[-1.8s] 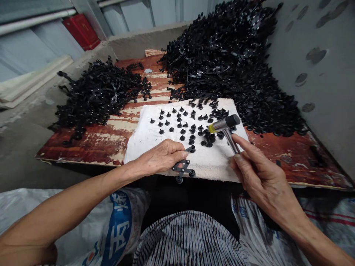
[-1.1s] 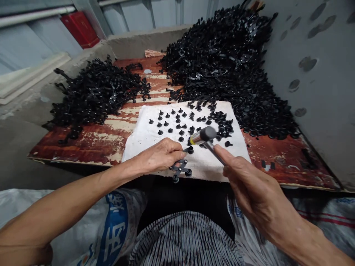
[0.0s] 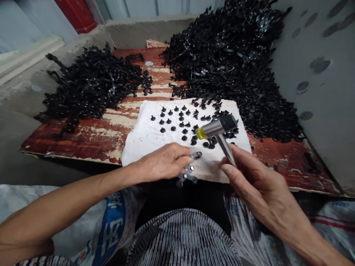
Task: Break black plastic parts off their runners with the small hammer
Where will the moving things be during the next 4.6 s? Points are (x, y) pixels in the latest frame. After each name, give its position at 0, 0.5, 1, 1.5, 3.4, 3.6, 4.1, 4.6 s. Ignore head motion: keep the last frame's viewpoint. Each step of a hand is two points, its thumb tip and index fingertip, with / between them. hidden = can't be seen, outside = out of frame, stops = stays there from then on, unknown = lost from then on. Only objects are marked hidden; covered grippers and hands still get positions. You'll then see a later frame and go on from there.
small hammer with yellow and black tips: (231, 158) (231, 172) (207, 157) (217, 152) (184, 119) (201, 121) (233, 124) (261, 127)
black plastic scissor linkage: (187, 170) (194, 170) (152, 152) (149, 144) (148, 142) (149, 142) (137, 133) hidden
left hand: (194, 162)/(186, 172) (175, 159)/(173, 169) (161, 143)/(158, 151) (158, 136)/(156, 142) (159, 136)/(149, 143) (158, 137)/(148, 144) (142, 122)/(136, 129) (159, 72)/(160, 75)
right hand: (221, 168)/(214, 149) (213, 165)/(216, 166) (198, 157)/(196, 156) (209, 153)/(206, 157) (188, 136)/(168, 111) unknown

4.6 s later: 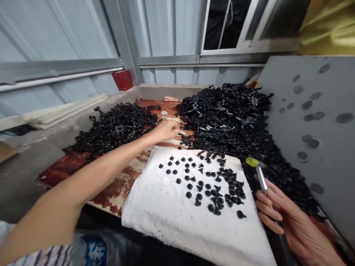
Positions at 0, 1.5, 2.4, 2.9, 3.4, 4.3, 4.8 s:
small hammer with yellow and black tips: (268, 199) (228, 218) (201, 226) (243, 233) (244, 229) (233, 223) (216, 213)
black plastic scissor linkage: hidden (199, 207) (178, 234) (171, 212) stops
left hand: (173, 128)/(173, 129) (192, 176)/(196, 208) (183, 229)/(172, 243) (183, 195)/(179, 205) stops
right hand: (261, 188)/(258, 181) (210, 211)/(213, 207) (184, 222)/(191, 224) (227, 221)/(231, 219) (231, 221)/(232, 219) (231, 232)/(219, 199) (225, 233)/(208, 197)

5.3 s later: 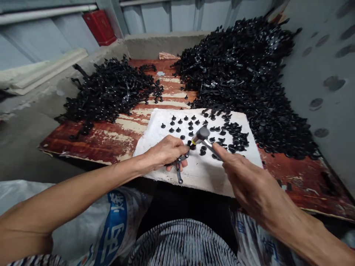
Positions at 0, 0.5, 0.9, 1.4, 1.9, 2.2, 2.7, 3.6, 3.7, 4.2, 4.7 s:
small hammer with yellow and black tips: (219, 155) (214, 152) (206, 156) (207, 151) (247, 165) (248, 165) (246, 164) (211, 140) (211, 140) (210, 139) (199, 142)
black plastic scissor linkage: (177, 161) (181, 169) (184, 164) (172, 150) (169, 138) stops
left hand: (189, 148)/(186, 154) (194, 160)/(188, 170) (180, 157)/(175, 156) (183, 147)/(174, 148) (176, 135)/(170, 136) (176, 135)/(171, 137) (176, 136)/(171, 136) (174, 134)/(172, 135) (174, 135)/(172, 134) (175, 136)/(171, 136) (176, 138)/(172, 138)
right hand: (229, 171)/(215, 143) (203, 153)/(208, 159) (192, 155)/(199, 160) (195, 147)/(200, 154) (233, 161)/(236, 165) (232, 161)/(234, 164) (230, 160)/(232, 163) (213, 149)/(198, 124) unknown

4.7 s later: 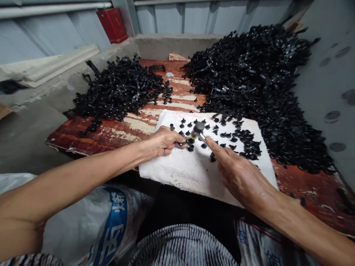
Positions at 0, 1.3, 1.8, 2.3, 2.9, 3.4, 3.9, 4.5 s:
small hammer with yellow and black tips: (214, 149) (271, 175) (272, 174) (249, 166) (254, 154) (230, 154) (243, 168) (247, 182)
black plastic scissor linkage: (179, 143) (198, 160) (198, 160) (197, 159) (196, 158) (195, 157) (206, 173) (195, 166)
left hand: (187, 142)/(183, 142) (206, 152)/(194, 155) (204, 152)/(196, 158) (202, 152)/(195, 158) (202, 151)/(195, 158) (201, 150)/(194, 157) (209, 161)/(198, 162) (202, 162)/(196, 173)
right hand: (220, 167)/(210, 141) (269, 171)/(270, 146) (269, 171)/(270, 146) (248, 172)/(239, 147) (248, 163)/(241, 131) (238, 165)/(222, 141) (227, 162)/(229, 169) (243, 179)/(232, 170)

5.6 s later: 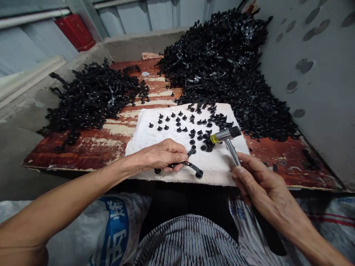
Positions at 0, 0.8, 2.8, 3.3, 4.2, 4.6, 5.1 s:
small hammer with yellow and black tips: (239, 167) (238, 167) (258, 146) (254, 145) (257, 146) (256, 146) (254, 148)
handful of small black plastic caps: hidden hidden hidden (199, 102) (214, 133) (191, 135) (187, 136)
right hand: (234, 166)/(227, 156) (235, 167)/(227, 157) (252, 136)/(252, 128) (250, 138)/(246, 130) (254, 136)/(249, 129) (251, 139)/(248, 130) (248, 140)/(247, 130)

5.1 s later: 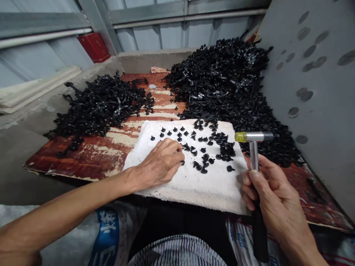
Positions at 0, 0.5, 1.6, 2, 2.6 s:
handful of small black plastic caps: (187, 154) (182, 153) (183, 154) (186, 153) (194, 152)
left hand: (178, 160)/(180, 164) (174, 172)/(178, 154) (168, 183)/(172, 163) (186, 181)/(186, 159) (191, 154)/(192, 144)
right hand: (249, 168)/(249, 155) (243, 167)/(247, 155) (241, 168)/(247, 156) (241, 168)/(247, 156) (246, 167)/(247, 154)

